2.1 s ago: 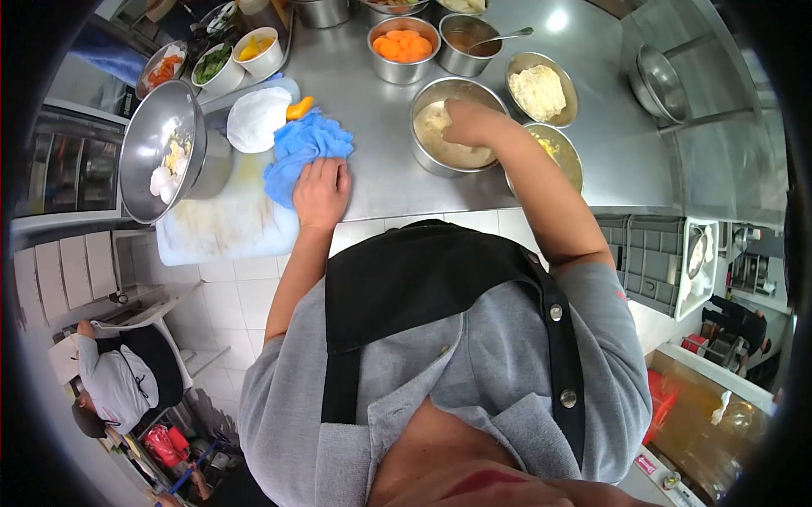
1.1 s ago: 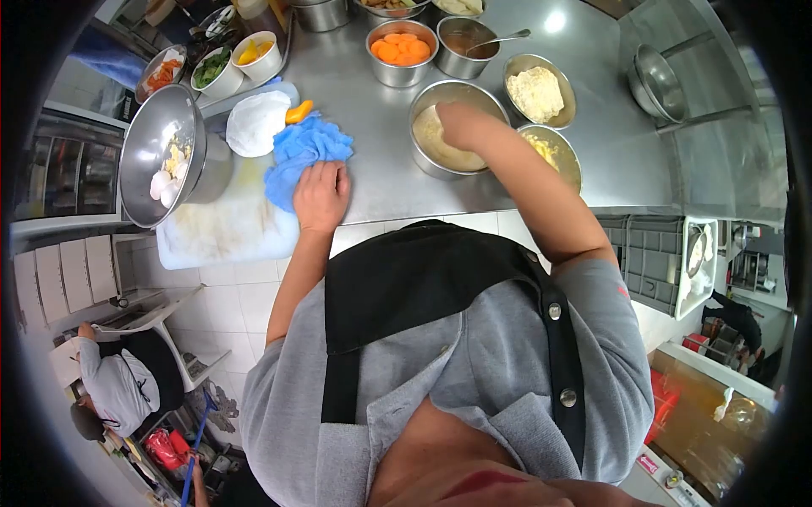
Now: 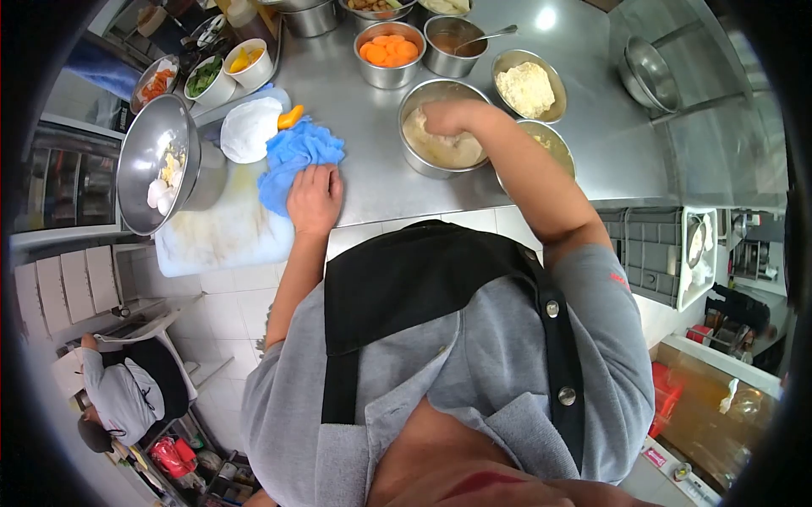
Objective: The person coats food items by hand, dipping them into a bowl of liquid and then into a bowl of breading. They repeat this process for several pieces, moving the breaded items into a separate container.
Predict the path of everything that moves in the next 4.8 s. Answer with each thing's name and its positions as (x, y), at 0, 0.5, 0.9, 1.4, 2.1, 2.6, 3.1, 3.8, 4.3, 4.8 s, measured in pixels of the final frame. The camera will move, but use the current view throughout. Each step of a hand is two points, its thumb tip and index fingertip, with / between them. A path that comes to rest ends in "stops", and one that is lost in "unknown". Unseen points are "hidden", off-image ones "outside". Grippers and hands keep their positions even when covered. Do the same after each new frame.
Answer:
pale coated food slice: (429, 127) (435, 133) (432, 127) (433, 129) (492, 92) (525, 82) (529, 80) (537, 78) stops
left hand: (333, 175)/(332, 172) (334, 174)/(331, 173) (335, 175)/(332, 172) (335, 174)/(333, 173) (338, 173)/(336, 170) (337, 171)/(334, 169) (339, 172)/(336, 170) (454, 201)/(453, 203) (513, 190)/(506, 189) (512, 187)/(504, 186)
right hand: (433, 128)/(428, 119) (434, 138)/(426, 131) (443, 127)/(436, 120) (445, 134)/(443, 122) (504, 94)/(498, 74) (550, 80)/(552, 71) (547, 93)/(537, 79) (539, 167)/(536, 155) (521, 184)/(522, 154) (524, 177)/(522, 157)

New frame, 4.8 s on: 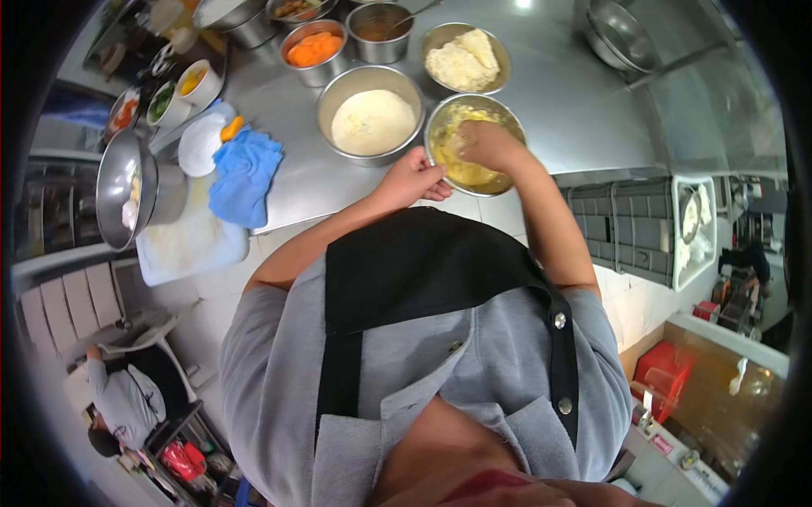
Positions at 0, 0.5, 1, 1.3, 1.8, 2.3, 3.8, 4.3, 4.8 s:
pale coated food slice: (462, 146) (486, 133) (491, 137) (485, 133) (483, 143) (471, 138) (461, 83) (361, 137) (364, 128)
left hand: (445, 167)/(439, 167) (442, 161)/(435, 168) (356, 186)/(355, 184) (337, 182)/(335, 179) (333, 182)/(333, 179) (333, 170)/(333, 168) (329, 130)/(323, 129) (326, 130)/(316, 125) (326, 130)/(315, 124)
right hand: (463, 156)/(462, 134) (504, 129)/(490, 115) (501, 140)/(491, 129) (500, 141)/(492, 123) (506, 153)/(493, 136) (479, 144)/(472, 129) (493, 88)/(475, 74) (384, 138)/(367, 143) (383, 105)/(358, 105)

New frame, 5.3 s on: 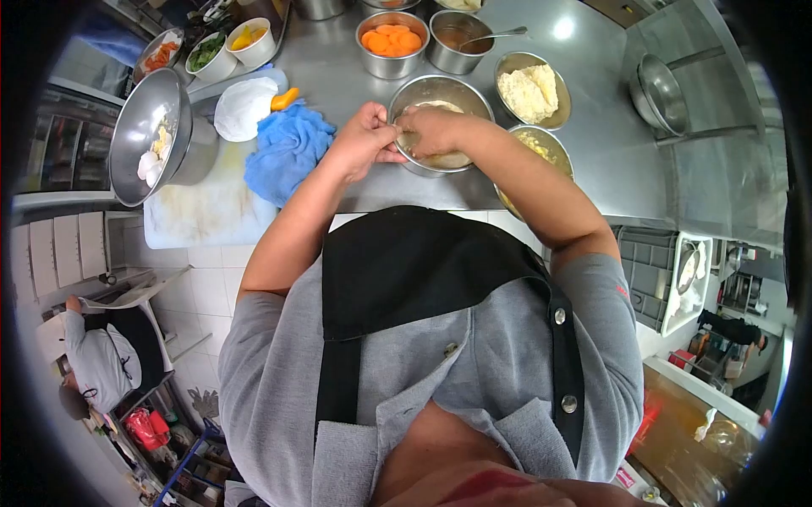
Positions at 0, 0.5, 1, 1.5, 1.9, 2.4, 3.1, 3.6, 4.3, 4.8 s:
left hand: (400, 129)/(389, 121) (402, 127)/(391, 121) (401, 129)/(391, 122) (402, 129)/(392, 122) (403, 132)/(393, 124) (403, 140)/(391, 136) stops
right hand: (415, 153)/(400, 133) (461, 154)/(423, 127) (454, 146)/(423, 126) (452, 121)/(424, 112) (431, 129)/(419, 112) (428, 126)/(425, 119) (427, 149)/(422, 123) (446, 128)/(432, 108) (429, 132)/(426, 124) (429, 142)/(430, 120)

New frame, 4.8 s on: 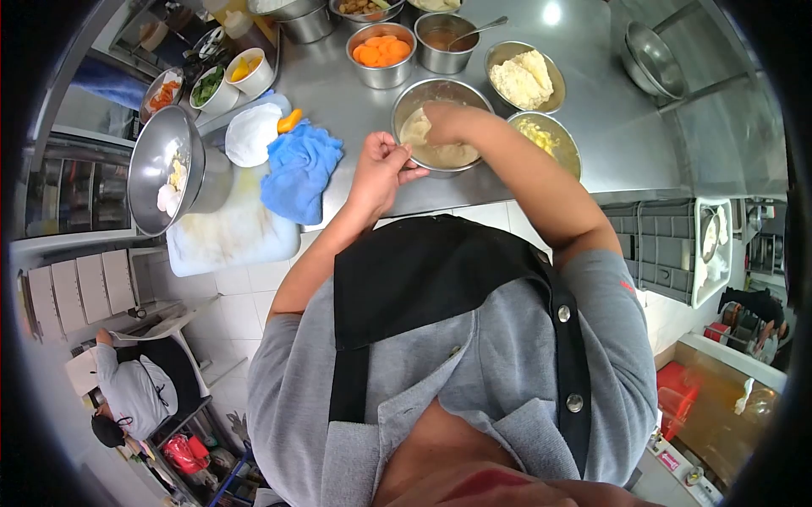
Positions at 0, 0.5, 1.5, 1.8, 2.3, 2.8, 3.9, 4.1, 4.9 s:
right hand: (433, 142)/(431, 121) (430, 158)/(412, 146) (441, 136)/(432, 130) (440, 134)/(436, 131) (425, 132)/(426, 131) (436, 149)/(423, 125) (425, 136)/(424, 134) (424, 132)/(423, 133) (441, 142)/(436, 126)

